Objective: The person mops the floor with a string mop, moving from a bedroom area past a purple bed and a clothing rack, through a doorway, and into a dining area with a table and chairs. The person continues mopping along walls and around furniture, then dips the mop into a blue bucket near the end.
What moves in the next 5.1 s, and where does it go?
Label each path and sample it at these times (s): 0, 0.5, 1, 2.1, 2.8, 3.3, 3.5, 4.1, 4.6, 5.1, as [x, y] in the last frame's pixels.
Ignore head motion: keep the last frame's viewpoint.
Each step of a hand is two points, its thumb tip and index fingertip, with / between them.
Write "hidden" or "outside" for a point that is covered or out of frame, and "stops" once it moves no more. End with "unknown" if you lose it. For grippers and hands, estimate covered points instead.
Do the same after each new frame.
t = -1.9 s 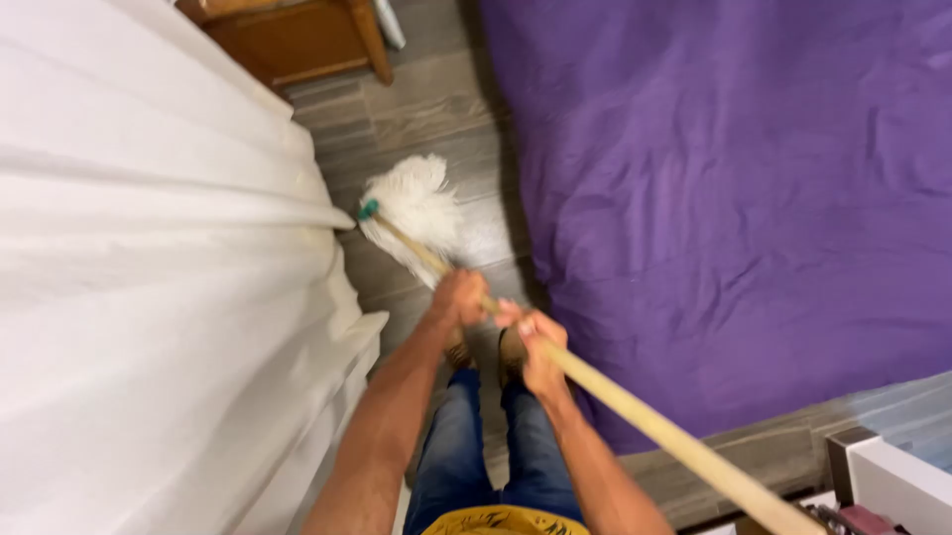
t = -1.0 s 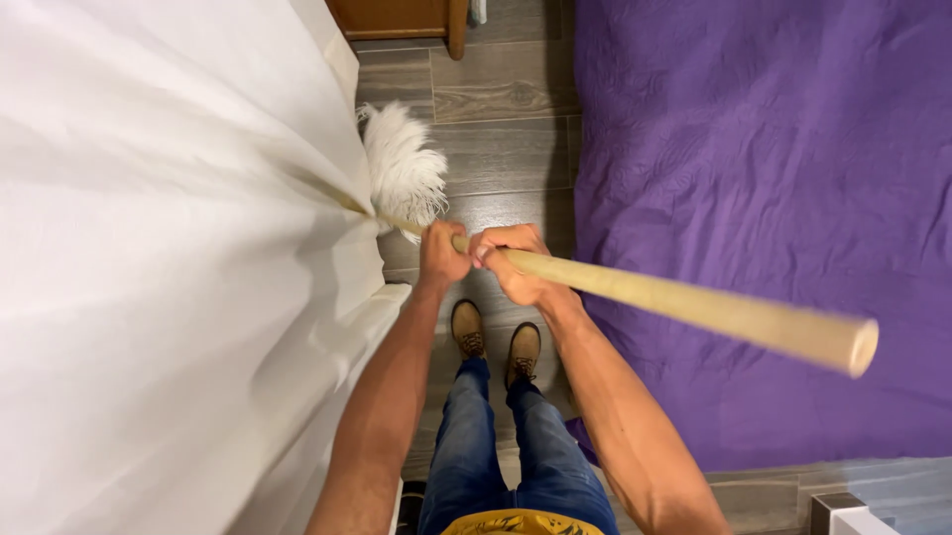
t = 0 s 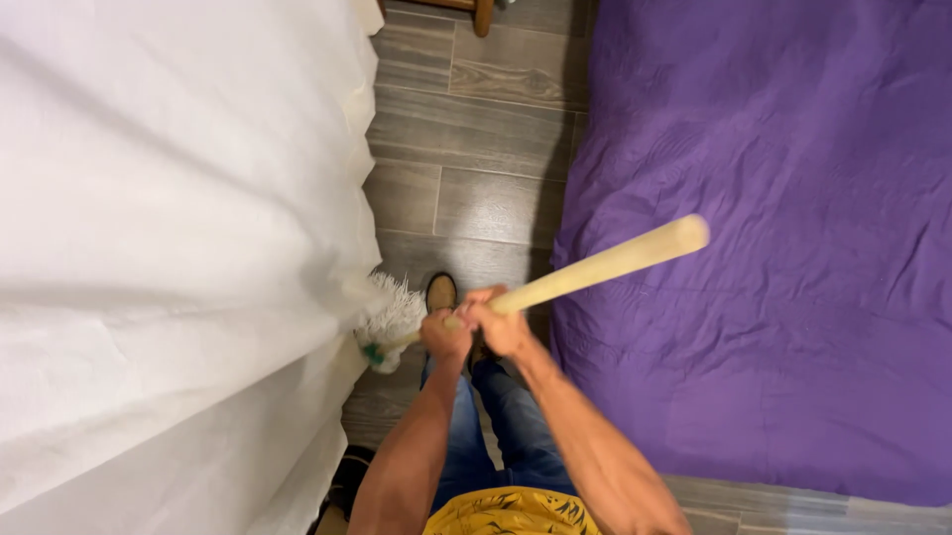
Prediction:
white string mop with wooden handle: [454, 321] [526, 243] [581, 267] [495, 386] [568, 410] [600, 438] [579, 467] [465, 486] [493, 498] [603, 520]
left hand: [467, 313]/[461, 323] [534, 225]/[525, 245] [610, 273]/[581, 273] [497, 385]/[490, 377] [582, 401]/[563, 396] [612, 433]/[595, 431] [585, 457]/[574, 458] [471, 469]/[460, 457] [511, 473]/[491, 472] [614, 492]/[602, 489]
right hand: [461, 314]/[461, 326] [547, 258]/[554, 280] [591, 280]/[592, 307] [523, 418]/[522, 439] [597, 441]/[595, 460] [620, 460]/[625, 487] [608, 504]/[609, 531] outside outside outside

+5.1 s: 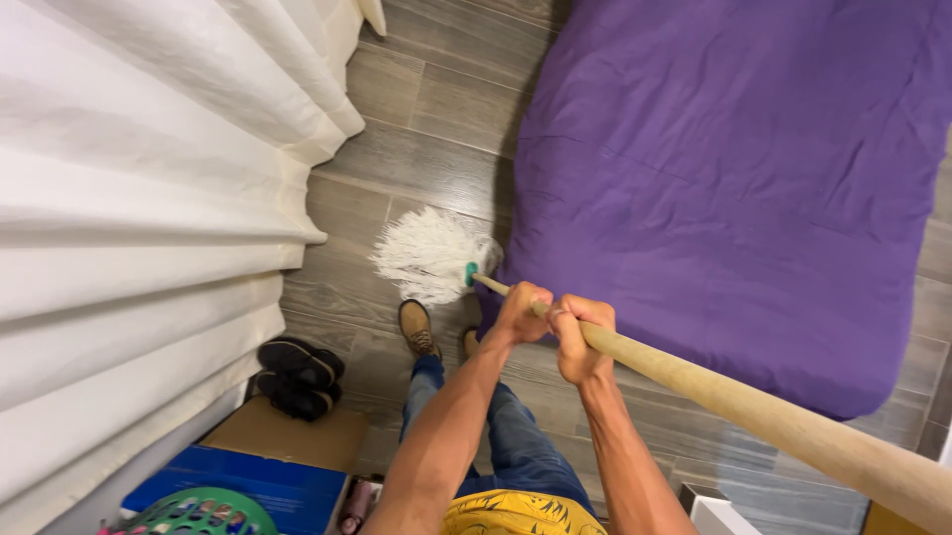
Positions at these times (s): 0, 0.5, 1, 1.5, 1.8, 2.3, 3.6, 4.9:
white string mop with wooden handle: [540, 309] [539, 334] [421, 353] [386, 343] [409, 354] [458, 443] [564, 415] [582, 507]
left hand: [553, 319]/[542, 313] [540, 339]/[534, 336] [428, 344]/[427, 347] [413, 324]/[400, 333] [439, 326]/[426, 343] [473, 415]/[470, 417] [559, 375]/[560, 395] [579, 470]/[574, 481]
right hand: [554, 311]/[558, 339] [576, 336]/[580, 362] [446, 361]/[450, 376] [389, 361]/[412, 371] [405, 363]/[431, 370] [460, 474]/[484, 481] [591, 444]/[615, 454] outside

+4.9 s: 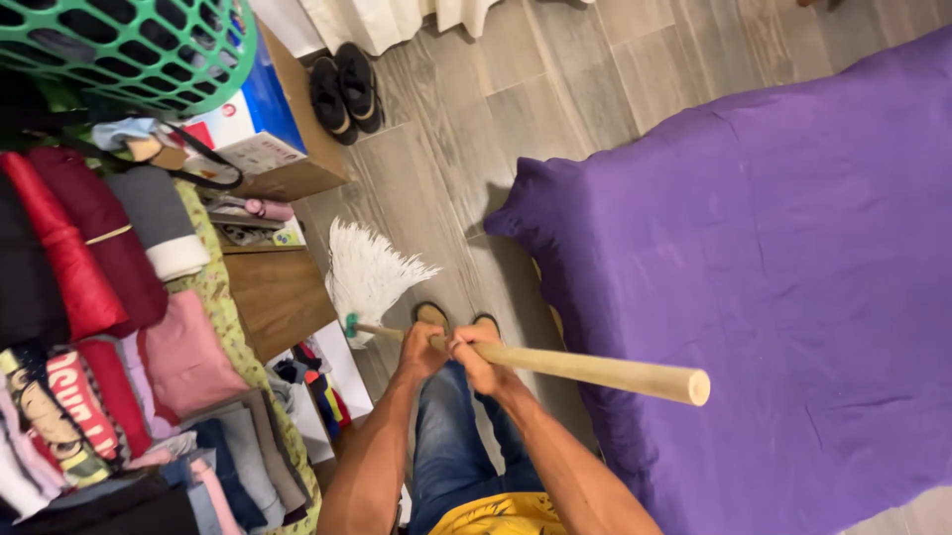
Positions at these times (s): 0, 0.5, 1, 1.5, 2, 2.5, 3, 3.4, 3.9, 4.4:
white string mop with wooden handle: [440, 343] [526, 300] [607, 366] [544, 409] [461, 421] [574, 399] [637, 438] [588, 481] [485, 514] [588, 519]
left hand: [456, 346]/[444, 346] [542, 295]/[525, 304] [613, 362]/[609, 369] [541, 403]/[538, 397] [468, 405]/[464, 411] [589, 384]/[573, 386] [641, 430]/[634, 437] [579, 470]/[575, 465] [497, 491]/[485, 495] [600, 493]/[584, 493]
right hand: [446, 343]/[461, 365] [545, 302]/[544, 325] [628, 383]/[634, 413] [578, 433]/[580, 454] [474, 443]/[487, 464] [596, 428]/[605, 451] [659, 461]/[668, 486] [627, 510]/[626, 529] outside outside

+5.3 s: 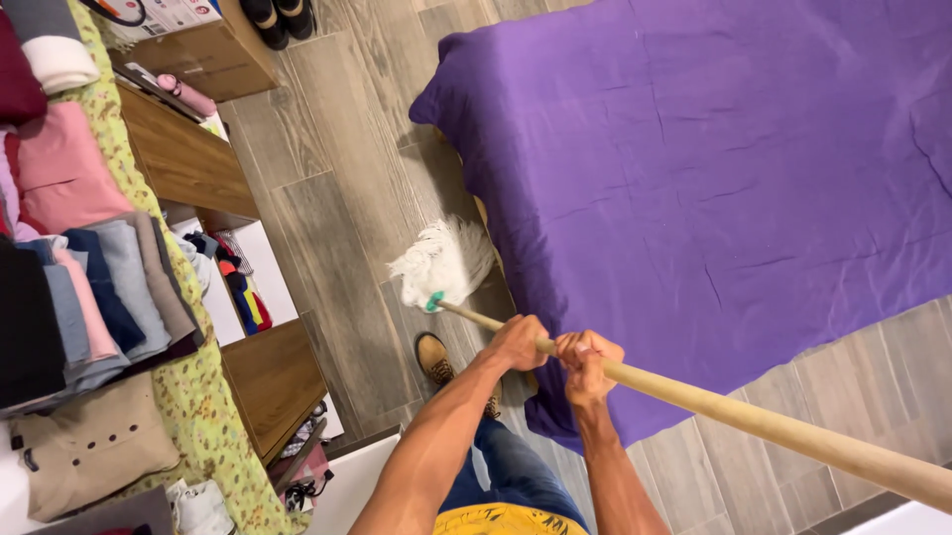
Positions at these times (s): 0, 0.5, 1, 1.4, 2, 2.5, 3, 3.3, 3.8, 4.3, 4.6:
white string mop with wooden handle: [546, 346] [447, 362] [428, 396] [527, 353] [592, 421] [485, 425] [400, 478] [459, 481] [593, 464] [638, 516] outside
left hand: [543, 352]/[545, 351] [456, 366]/[449, 362] [447, 386]/[433, 390] [544, 346]/[529, 350] [588, 412]/[583, 415] [489, 415]/[488, 414] [411, 453]/[410, 457] [464, 446]/[463, 454] [599, 445]/[595, 447] [623, 498]/[624, 502] [574, 534]/[574, 521]
right hand: [576, 341]/[579, 368] [464, 362]/[466, 379] [432, 402]/[447, 421] [542, 364]/[550, 386] [620, 432]/[624, 460] [507, 434]/[512, 451] [395, 489]/[395, 492] [466, 506]/[476, 528] [606, 491]/[611, 510] outside outside

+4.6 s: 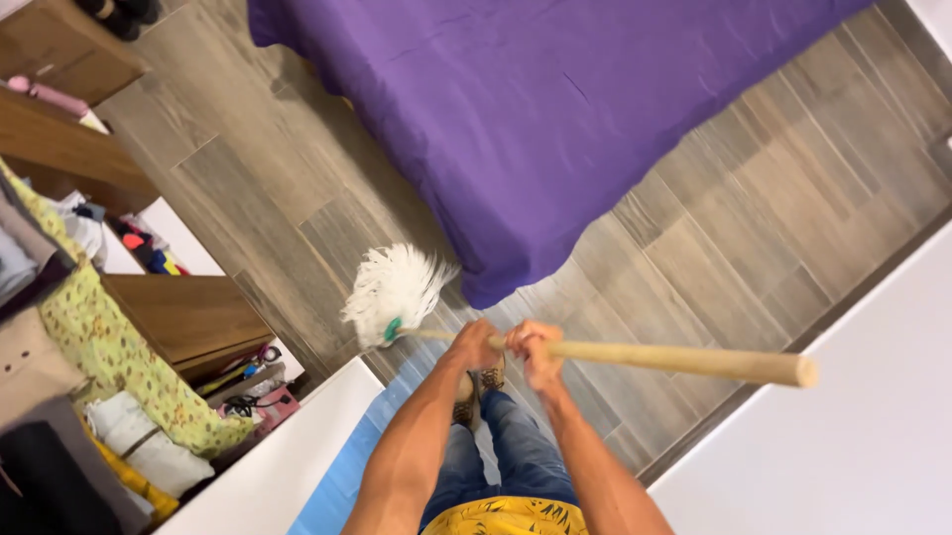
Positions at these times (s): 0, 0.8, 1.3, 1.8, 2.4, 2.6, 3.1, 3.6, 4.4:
white string mop with wooden handle: [497, 343] [563, 414] [621, 459] outside outside outside outside [540, 532] outside
left hand: [499, 356]/[500, 346] [565, 414]/[552, 412] [614, 454]/[605, 449] outside/[645, 531] outside outside outside [518, 515]/[522, 506] outside
right hand: [517, 329]/[524, 357] [592, 435]/[590, 466] [648, 498]/[640, 527] outside outside outside outside outside outside

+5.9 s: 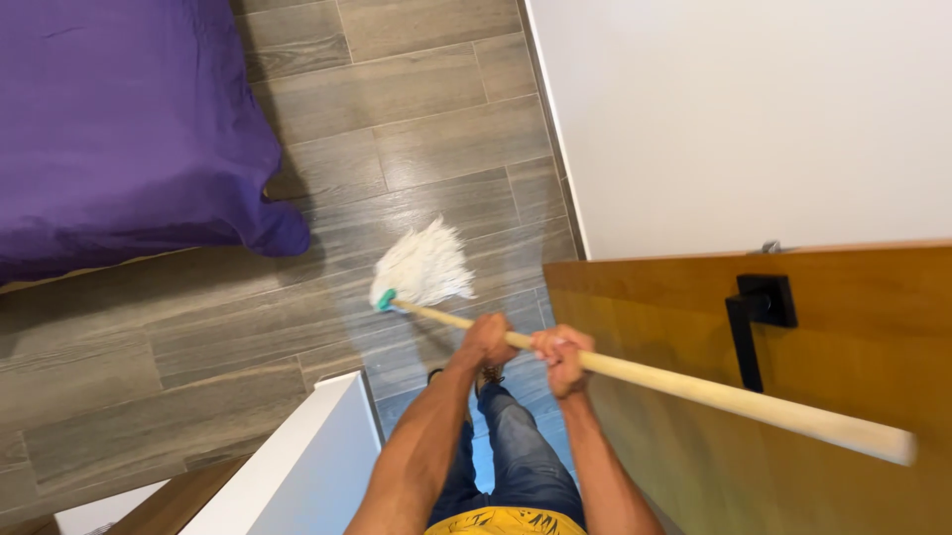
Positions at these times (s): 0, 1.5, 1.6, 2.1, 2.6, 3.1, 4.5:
white string mop with wooden handle: [518, 340] [631, 417] [644, 432] [618, 467] [528, 511] [610, 508] outside
left hand: [515, 348]/[514, 343] [636, 410]/[629, 405] [645, 427]/[639, 426] [611, 459]/[610, 458] [526, 496]/[525, 494] [615, 481]/[600, 483] outside
right hand: [555, 338]/[555, 362] [655, 444]/[662, 475] [668, 456]/[672, 485] [666, 494]/[667, 515] outside outside outside

